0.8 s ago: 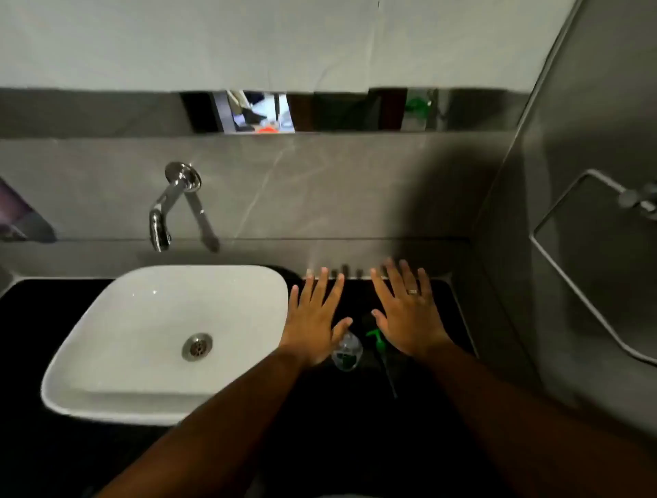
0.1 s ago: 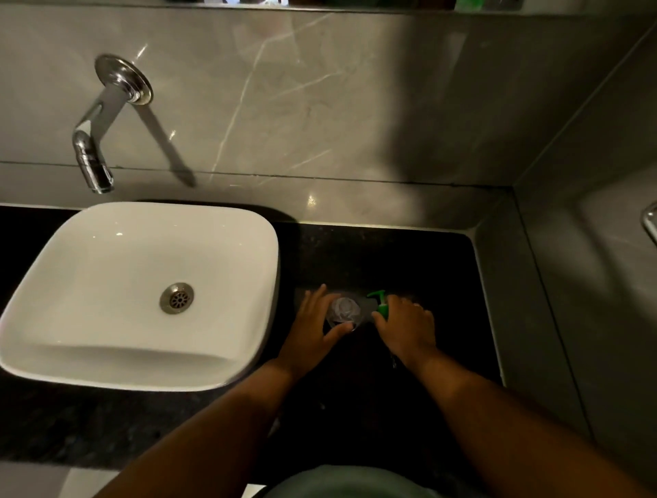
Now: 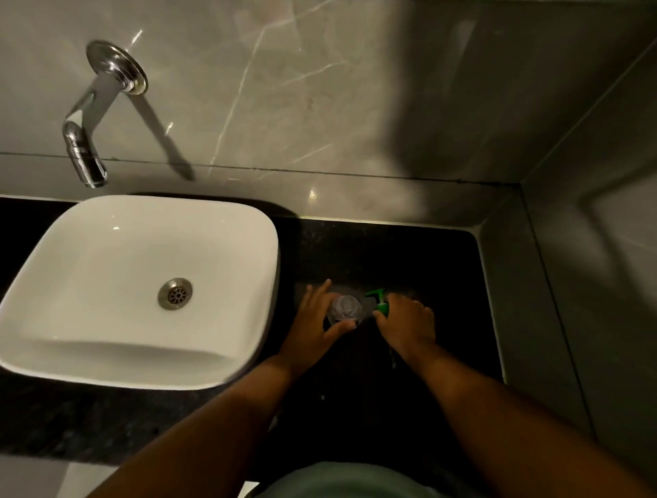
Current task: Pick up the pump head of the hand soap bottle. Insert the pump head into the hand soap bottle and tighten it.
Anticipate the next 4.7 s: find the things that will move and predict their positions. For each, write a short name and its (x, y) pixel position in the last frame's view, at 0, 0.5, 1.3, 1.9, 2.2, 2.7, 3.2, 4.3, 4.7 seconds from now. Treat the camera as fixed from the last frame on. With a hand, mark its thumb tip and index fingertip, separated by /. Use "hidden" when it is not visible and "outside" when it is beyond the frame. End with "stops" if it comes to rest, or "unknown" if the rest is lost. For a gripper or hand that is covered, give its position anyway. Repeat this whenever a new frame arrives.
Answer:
green pump head with tube: (383, 305) (389, 271) (362, 270) (357, 292) (365, 292) (360, 292) (357, 295) (352, 291) (352, 289)
clear hand soap bottle: (346, 310) (351, 323) (355, 326) (355, 327) (357, 329) (355, 328) stops
left hand: (352, 322)/(340, 296) (355, 316)/(346, 300) (360, 322)/(350, 300) (362, 322)/(352, 293) (364, 325)/(356, 298) (362, 324)/(352, 298) (360, 326)/(349, 296) (358, 324)/(349, 295) (357, 321)/(344, 300)
right hand: (374, 310)/(387, 305) (384, 276)/(388, 268) (357, 280)/(363, 266) (357, 300)/(359, 265) (345, 303)/(364, 270) (348, 311)/(365, 268) (358, 309)/(364, 269) (350, 304)/(340, 295) (345, 299)/(348, 287)

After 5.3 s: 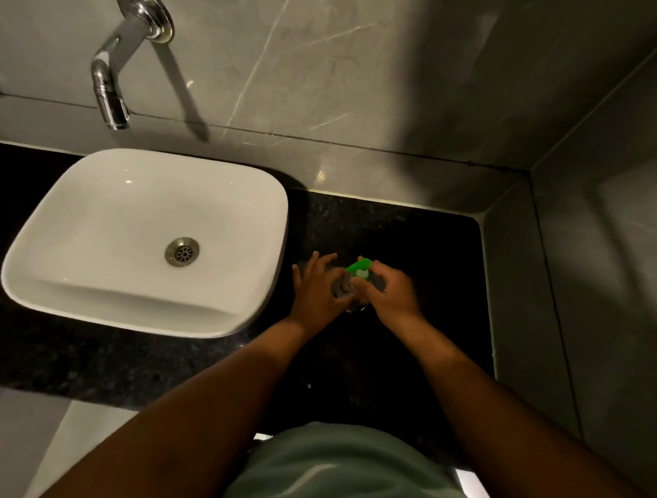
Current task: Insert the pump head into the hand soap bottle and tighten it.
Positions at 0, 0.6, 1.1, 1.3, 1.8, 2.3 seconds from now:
green pump head with tube: (360, 271) (361, 283) stops
left hand: (359, 292)/(349, 270) (352, 308)/(347, 283) (350, 303)/(349, 278) stops
right hand: (350, 280)/(356, 264) (376, 274)/(376, 263) (370, 284)/(354, 276) (376, 281)/(354, 282) (378, 280)/(363, 287) (379, 280)/(348, 276)

